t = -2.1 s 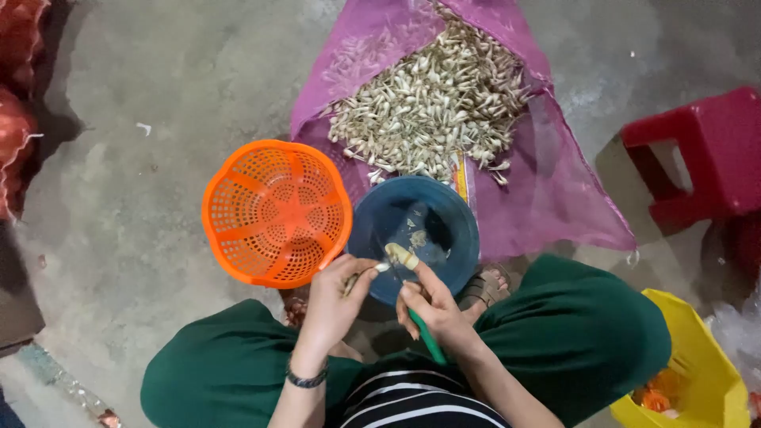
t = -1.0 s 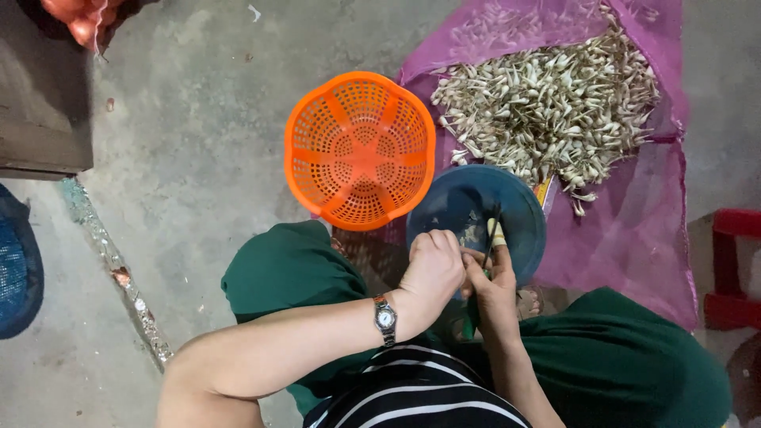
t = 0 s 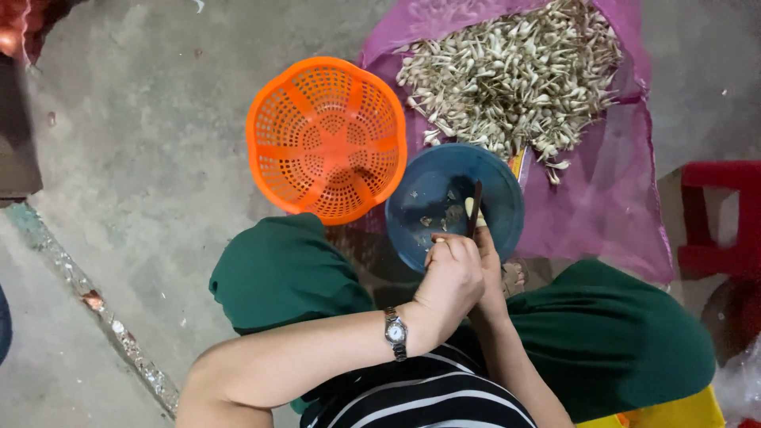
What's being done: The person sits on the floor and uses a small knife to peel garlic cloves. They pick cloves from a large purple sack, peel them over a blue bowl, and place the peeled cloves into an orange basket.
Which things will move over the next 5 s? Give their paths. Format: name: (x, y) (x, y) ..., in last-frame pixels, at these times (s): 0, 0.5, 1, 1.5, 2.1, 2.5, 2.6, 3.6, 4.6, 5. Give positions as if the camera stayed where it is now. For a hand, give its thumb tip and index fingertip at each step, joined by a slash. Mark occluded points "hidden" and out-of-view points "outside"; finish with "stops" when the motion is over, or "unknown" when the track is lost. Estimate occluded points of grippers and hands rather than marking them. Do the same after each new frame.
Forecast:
small green-handled knife: (472, 232) (459, 267) (434, 287) (438, 281) (432, 282) (429, 278) (428, 279) (433, 281) (435, 285) (443, 291)
plump white garlic clove: hidden (422, 248) (422, 233) (426, 233) (430, 235) (424, 236) hidden hidden (421, 239) (419, 238)
left hand: (458, 256)/(444, 237) (434, 256)/(441, 251) (410, 236)/(418, 224) (409, 236)/(417, 228) (412, 241)/(416, 233) stops
right hand: (452, 249)/(469, 206) (440, 262)/(470, 211) (432, 275)/(434, 225) (439, 266)/(439, 224) (430, 272)/(438, 220) (429, 275)/(424, 235) (426, 275)/(416, 245) (430, 272)/(414, 253) (433, 271)/(427, 230) (441, 270)/(430, 227)

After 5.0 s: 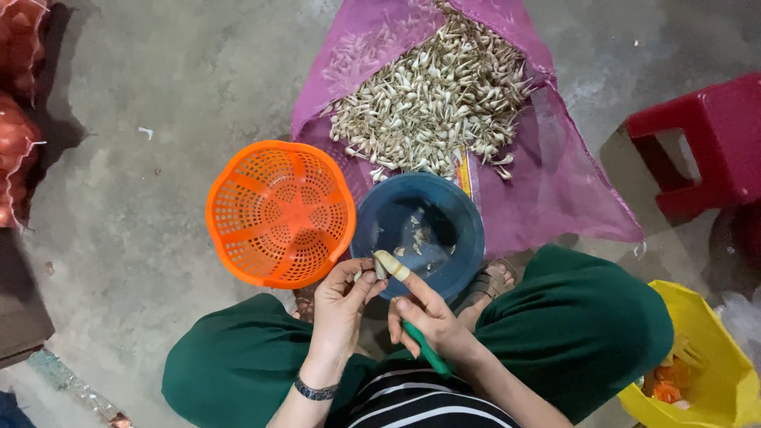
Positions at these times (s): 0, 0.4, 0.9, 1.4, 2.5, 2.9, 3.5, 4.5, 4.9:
small green-handled knife: (407, 319) (407, 316) (408, 317) (404, 319) (402, 313) (405, 318) (414, 305) (403, 320) (402, 313)
right hand: (398, 300)/(383, 259) (403, 299)/(382, 271) (401, 301)/(383, 274) (397, 303)/(388, 257) (398, 304)/(388, 259) (400, 301)/(389, 256) (411, 286)/(395, 255) (399, 307)/(398, 250) (399, 301)/(390, 261)

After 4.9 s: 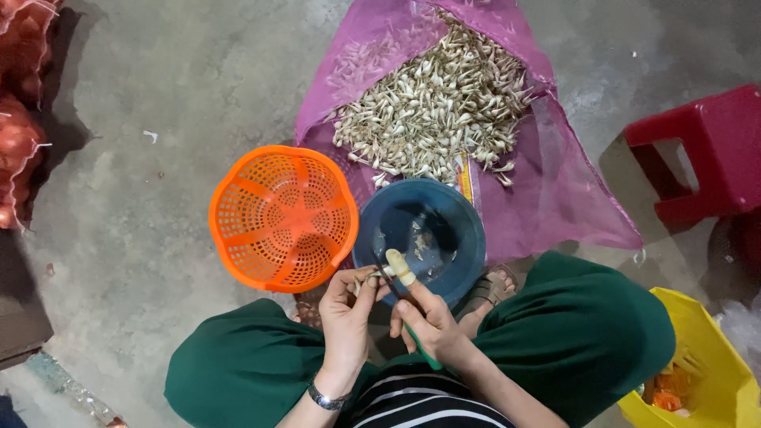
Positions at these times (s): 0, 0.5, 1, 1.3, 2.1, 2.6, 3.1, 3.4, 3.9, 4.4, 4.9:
small green-handled knife: (404, 316) (406, 307) (402, 318) (416, 309) (408, 319) (405, 315) (410, 307) (402, 316) (407, 311) (404, 314) (415, 304)
right hand: (401, 304)/(392, 265) (402, 303)/(391, 270) (398, 304)/(392, 259) (416, 292)/(397, 261) (405, 299)/(394, 262) (400, 303)/(394, 258) (409, 297)/(399, 261) (397, 304)/(395, 256) (402, 301)/(392, 264) (401, 299)/(393, 257) (417, 286)/(405, 257)

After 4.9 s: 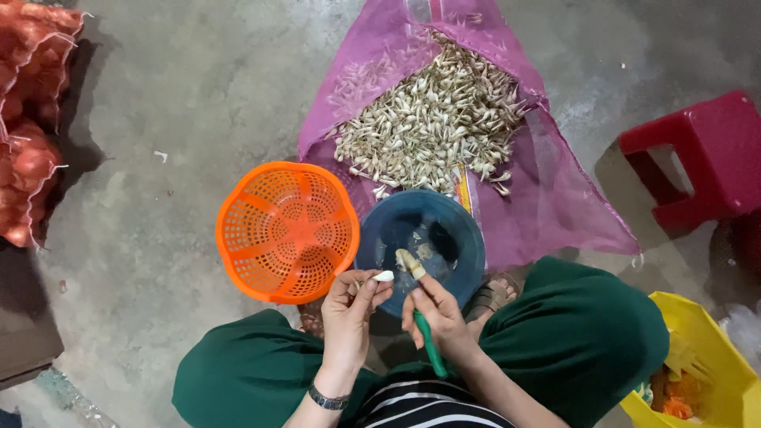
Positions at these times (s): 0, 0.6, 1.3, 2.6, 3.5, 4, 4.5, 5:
plump white garlic clove: (383, 276) (380, 277) hidden (281, 241) stops
left hand: (370, 284)/(369, 276) (377, 285)/(379, 272) (326, 273)/(304, 244) (370, 281)/(375, 272) (376, 285)/(381, 276) (374, 282)/(378, 273) (373, 286)/(377, 275) (368, 282)/(375, 270)
right hand: (418, 293)/(406, 265) (404, 306)/(393, 269) (411, 295)/(404, 266) (410, 299)/(391, 270) (409, 301)/(393, 272) (402, 307)/(400, 259) (399, 314)/(401, 259) (422, 296)/(401, 268)

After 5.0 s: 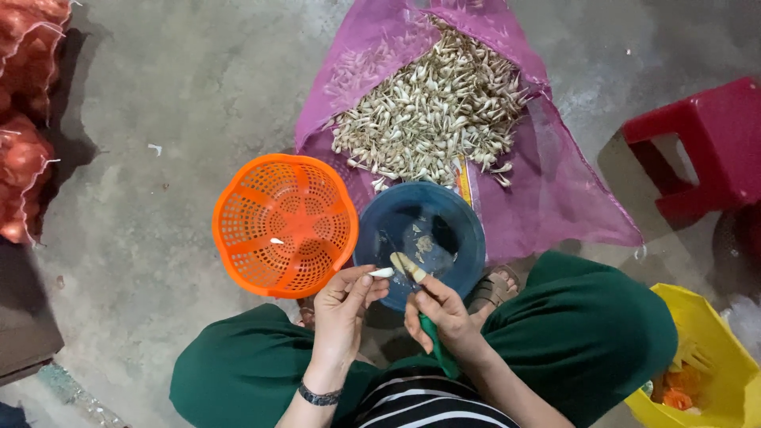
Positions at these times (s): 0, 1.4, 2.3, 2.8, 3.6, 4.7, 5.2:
small green-handled knife: (421, 309) (415, 323) (419, 312) (414, 322) (413, 312) (416, 307) (414, 323)
right hand: (420, 294)/(399, 266) (408, 303)/(393, 264) (418, 294)/(406, 258) (408, 301)/(396, 257) stops

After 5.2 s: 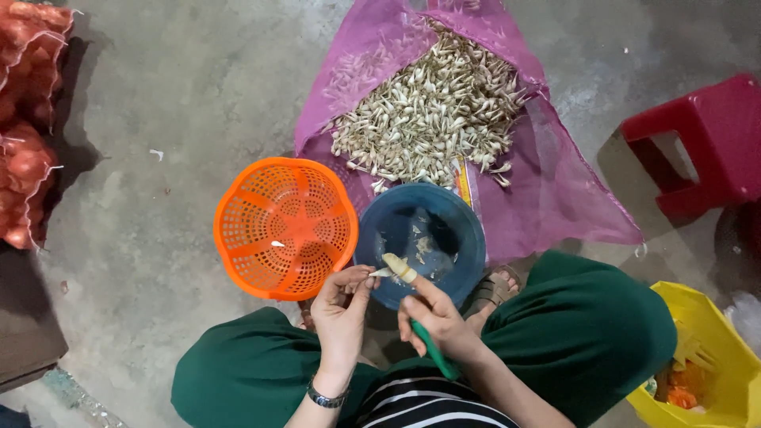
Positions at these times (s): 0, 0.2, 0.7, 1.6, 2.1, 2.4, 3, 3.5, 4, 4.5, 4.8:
left hand: (370, 285)/(365, 278) (370, 287)/(366, 279) (371, 285)/(366, 278) (367, 285)/(361, 279) (371, 283)/(369, 272) (373, 284)/(371, 270) (377, 288)/(375, 276) (376, 290)/(375, 277) (379, 289)/(379, 276) (379, 286)/(380, 273) (380, 298)/(379, 283)
right hand: (406, 301)/(393, 263) (403, 307)/(395, 256) (403, 305)/(390, 267) (406, 302)/(399, 255) (404, 306)/(386, 273) (406, 301)/(389, 274) (404, 307)/(388, 268) (411, 304)/(386, 280) (409, 300)/(392, 268) (408, 298)/(398, 258) (402, 308)/(390, 277)

